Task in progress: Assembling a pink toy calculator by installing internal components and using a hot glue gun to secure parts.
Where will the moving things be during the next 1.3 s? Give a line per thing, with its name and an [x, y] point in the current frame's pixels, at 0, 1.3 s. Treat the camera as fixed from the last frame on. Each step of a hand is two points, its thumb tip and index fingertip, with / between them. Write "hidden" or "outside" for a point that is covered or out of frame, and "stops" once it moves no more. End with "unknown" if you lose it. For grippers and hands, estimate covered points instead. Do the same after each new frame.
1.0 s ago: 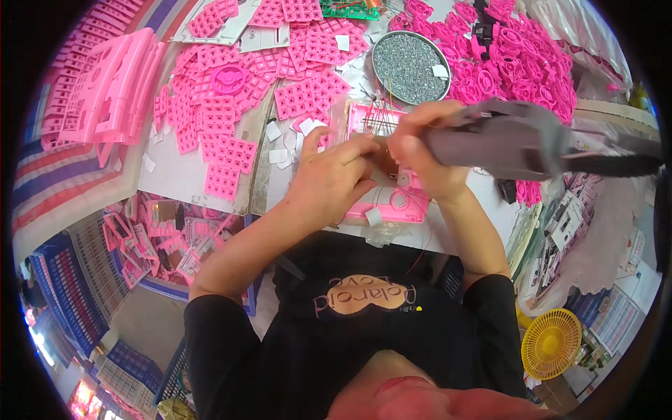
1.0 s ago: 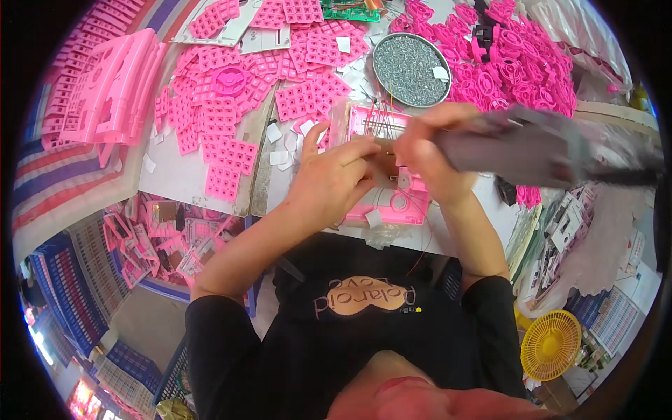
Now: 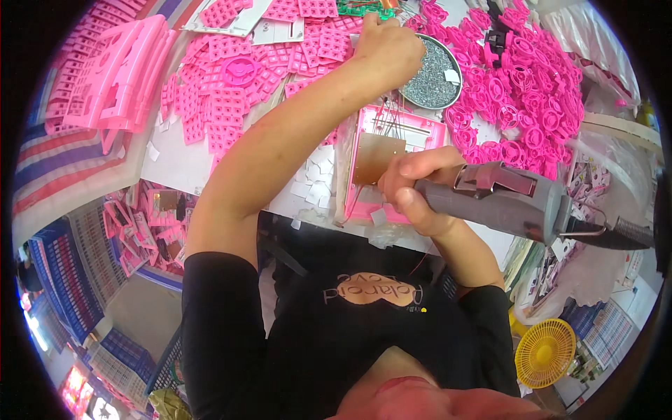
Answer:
gray electric screwdriver: [499, 201] [472, 134]
left hand: [409, 58]/[406, 59] [368, 233]/[364, 220]
right hand: [389, 193]/[407, 167] [359, 135]/[368, 121]

